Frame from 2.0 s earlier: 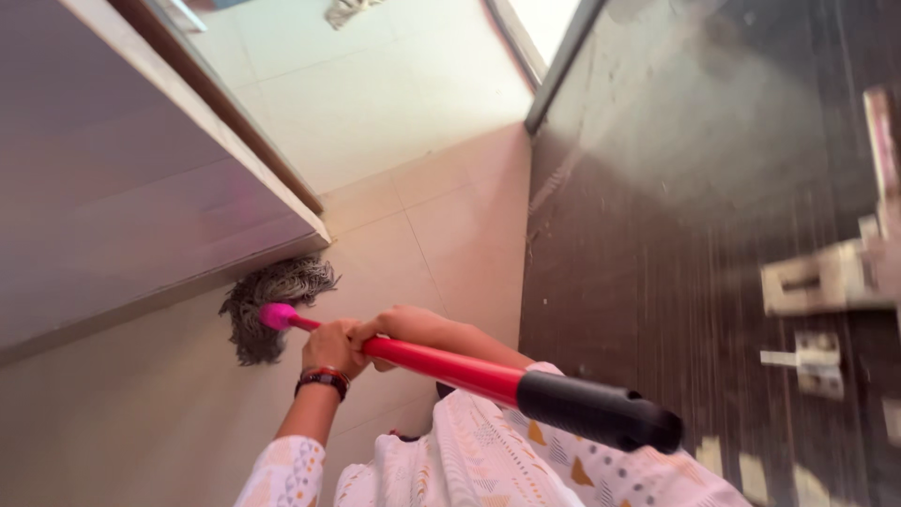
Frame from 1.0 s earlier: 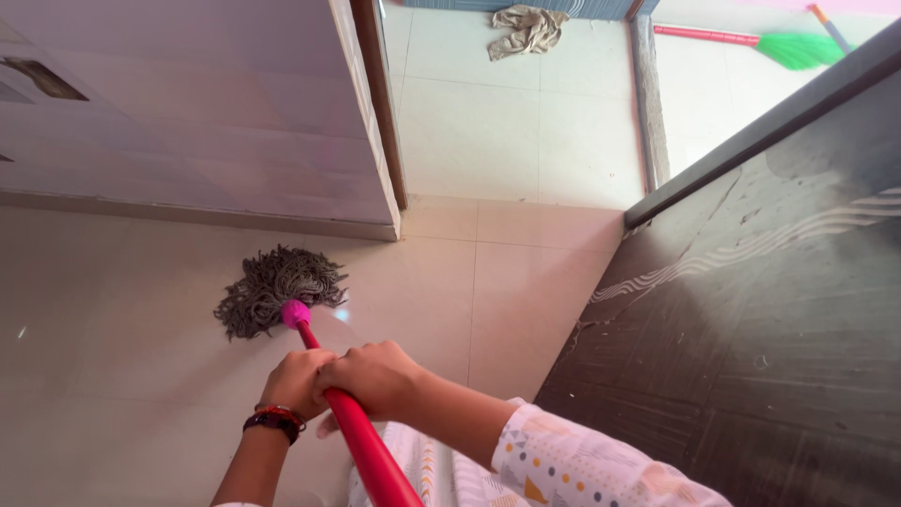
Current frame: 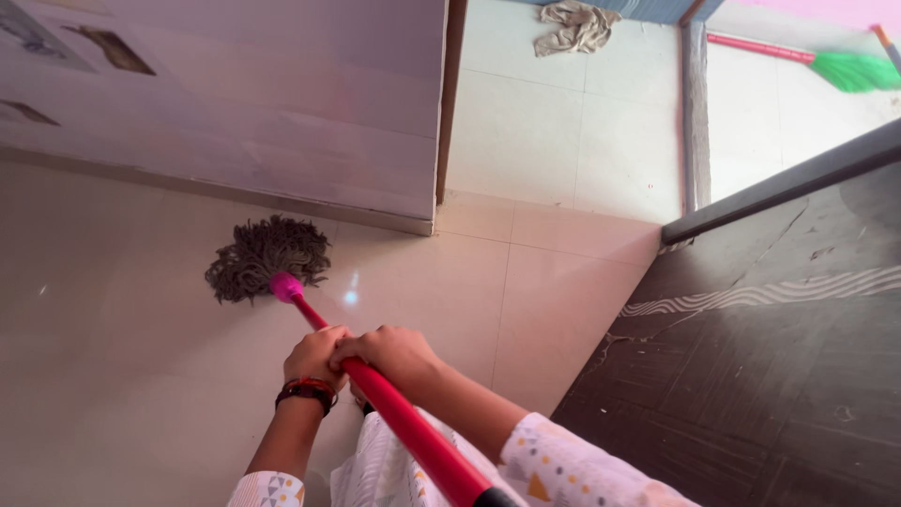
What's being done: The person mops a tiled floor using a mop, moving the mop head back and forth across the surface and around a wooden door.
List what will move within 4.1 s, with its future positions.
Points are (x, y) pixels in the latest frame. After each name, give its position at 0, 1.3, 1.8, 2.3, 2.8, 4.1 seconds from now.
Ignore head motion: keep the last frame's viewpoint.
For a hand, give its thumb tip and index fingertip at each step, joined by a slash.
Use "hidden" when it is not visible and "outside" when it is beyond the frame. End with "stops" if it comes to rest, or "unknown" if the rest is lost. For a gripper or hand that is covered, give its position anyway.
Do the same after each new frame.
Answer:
string mop with red handle: (310, 313) (286, 302) (304, 310) (316, 321) (286, 314) (290, 252)
left hand: (348, 360)/(349, 348) (334, 316)/(329, 308) (351, 350)/(349, 342) (363, 369)/(355, 360) (330, 356)/(333, 338) (358, 285)/(362, 280)
right hand: (352, 386)/(337, 368) (302, 337)/(295, 324) (346, 364)/(337, 360) (373, 397)/(357, 389) (331, 390)/(320, 382) (349, 310)/(326, 292)

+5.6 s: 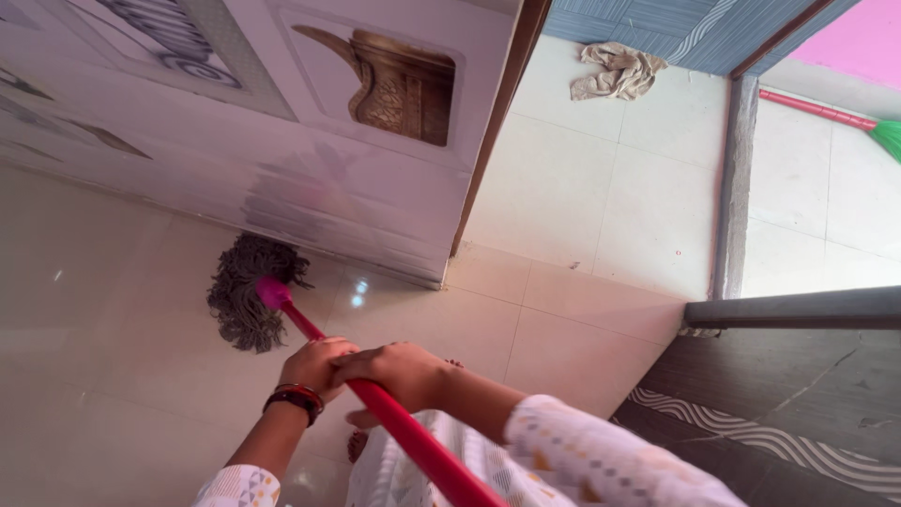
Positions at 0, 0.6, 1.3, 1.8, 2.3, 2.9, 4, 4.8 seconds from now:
string mop with red handle: (301, 321) (265, 313) (236, 329) (167, 316) (95, 277) (105, 294) (83, 272) (86, 271)
left hand: (347, 365)/(356, 354) (324, 367)/(323, 331) (299, 382)/(290, 327) (247, 372)/(229, 365) (174, 304)/(175, 279) (183, 351)/(169, 346) (167, 309)/(162, 311) (197, 294)/(195, 279)
right hand: (355, 424)/(339, 390) (330, 389)/(308, 372) (295, 418)/(272, 391) (202, 412)/(193, 394) (102, 329)/(101, 314) (108, 380)/(99, 366) (76, 325)/(66, 312) (136, 314)/(118, 303)

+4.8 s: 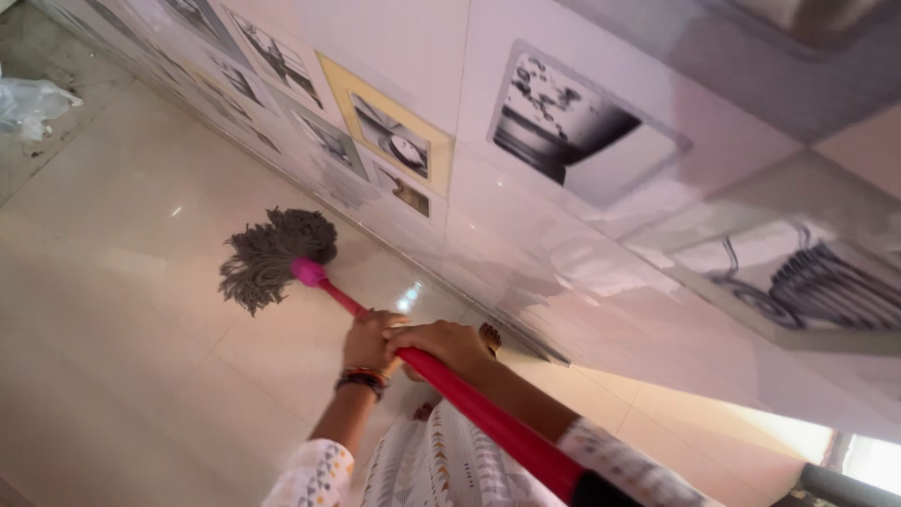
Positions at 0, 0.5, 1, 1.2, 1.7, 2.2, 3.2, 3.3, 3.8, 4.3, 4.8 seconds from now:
string mop with red handle: (342, 299) (388, 298) (338, 273) (361, 288) (369, 280) (318, 248) (393, 288) (394, 286) (410, 290) (372, 285) (398, 326)
left hand: (407, 337)/(407, 320) (442, 339)/(447, 328) (364, 330)/(364, 316) (388, 346)/(387, 342) (396, 332)/(409, 316) (350, 308)/(357, 285) (433, 352)/(441, 337) (439, 348)/(450, 331) (449, 341)/(447, 339) (393, 334)/(402, 323) (417, 374)/(418, 360)
right hand: (401, 372)/(388, 355) (435, 386)/(425, 369) (362, 360)/(355, 338) (397, 392)/(390, 366) (392, 369)/(380, 348) (341, 350)/(335, 313) (419, 376)/(418, 365) (432, 373)/(425, 362) (468, 386)/(470, 375) (388, 383)/(390, 351) (432, 448)/(429, 436)

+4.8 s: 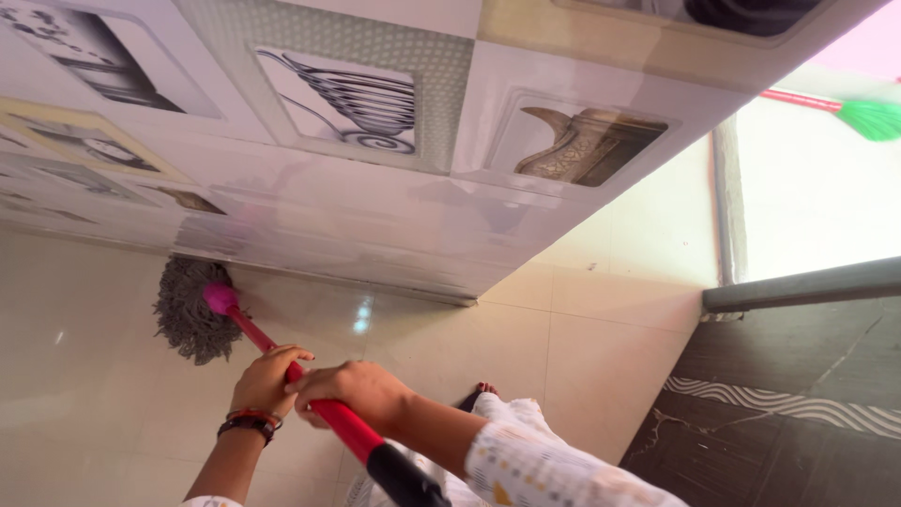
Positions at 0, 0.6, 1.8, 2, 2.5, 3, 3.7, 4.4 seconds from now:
string mop with red handle: (253, 332) (260, 336) (267, 331) (261, 327) (218, 327) (258, 359) (128, 357) (91, 328)
left hand: (308, 371)/(307, 358) (315, 373)/(320, 347) (306, 381)/(297, 345) (293, 357)/(286, 336) (270, 365)/(260, 353) (328, 378)/(321, 371) (193, 398)/(191, 383) (182, 369)/(179, 349)
right hand: (314, 421)/(310, 413) (316, 429)/(307, 409) (297, 432)/(304, 408) (264, 401)/(264, 385) (263, 398)/(249, 392) (317, 430)/(305, 416) (176, 431)/(162, 418) (144, 386)/(139, 374)

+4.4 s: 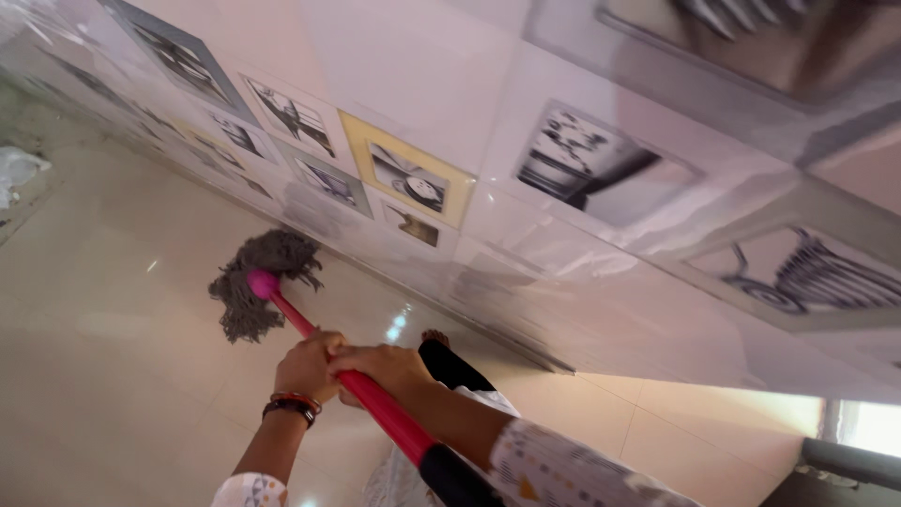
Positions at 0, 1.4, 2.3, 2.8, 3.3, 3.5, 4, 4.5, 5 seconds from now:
string mop with red handle: (294, 315) (279, 283) (285, 245) (249, 245) (206, 252) (197, 254) (209, 259) (206, 231) (250, 232)
left hand: (341, 372)/(342, 352) (330, 350)/(324, 339) (347, 287)/(340, 276) (316, 295)/(316, 279) (260, 290)/(268, 258) (254, 292)/(257, 257) (250, 292)/(256, 271) (267, 260)/(268, 237) (306, 263)/(308, 234)
right hand: (341, 394)/(335, 378) (324, 393)/(314, 360) (311, 287)/(319, 281) (289, 305)/(293, 294) (218, 300)/(218, 281) (221, 303)/(223, 281) (208, 310)/(210, 286) (228, 276)/(229, 254) (272, 269)/(271, 253)

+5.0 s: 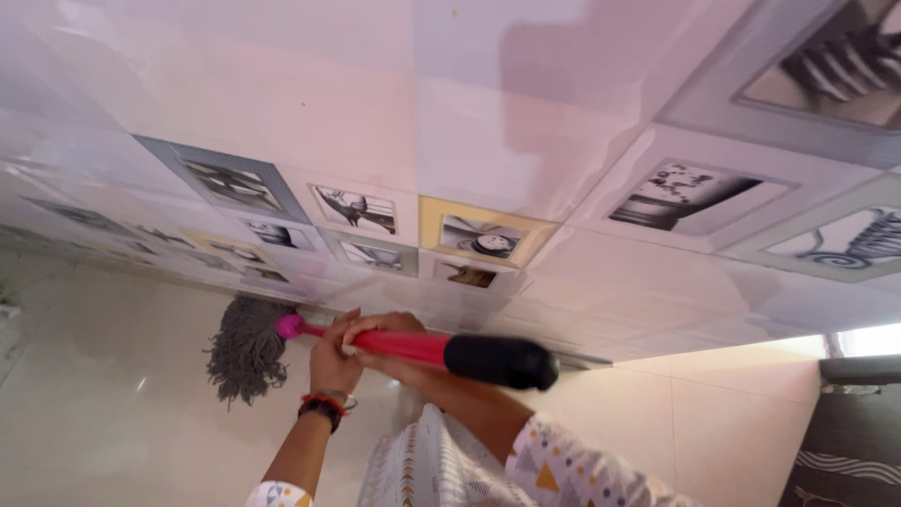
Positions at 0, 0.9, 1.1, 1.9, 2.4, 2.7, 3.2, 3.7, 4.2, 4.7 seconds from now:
string mop with red handle: (314, 331) (300, 338) (300, 347) (269, 349) (292, 392) (275, 389) (314, 391) (339, 382) (370, 392) (291, 375)
left hand: (365, 343)/(358, 314) (348, 368)/(346, 336) (347, 386)/(344, 377) (327, 400)/(324, 379) (331, 400)/(327, 389) (336, 421)/(332, 414) (362, 428)/(363, 404) (386, 427)/(367, 381) (415, 433)/(402, 423) (345, 399)/(339, 392)
right hand: (357, 361)/(350, 346) (351, 402)/(338, 367) (315, 416)/(314, 390) (322, 414)/(315, 393) (303, 440)/(297, 426) (330, 456)/(316, 432) (361, 492)/(348, 454) (407, 441)/(393, 425) (447, 469)/(428, 455) (355, 422)/(342, 409)

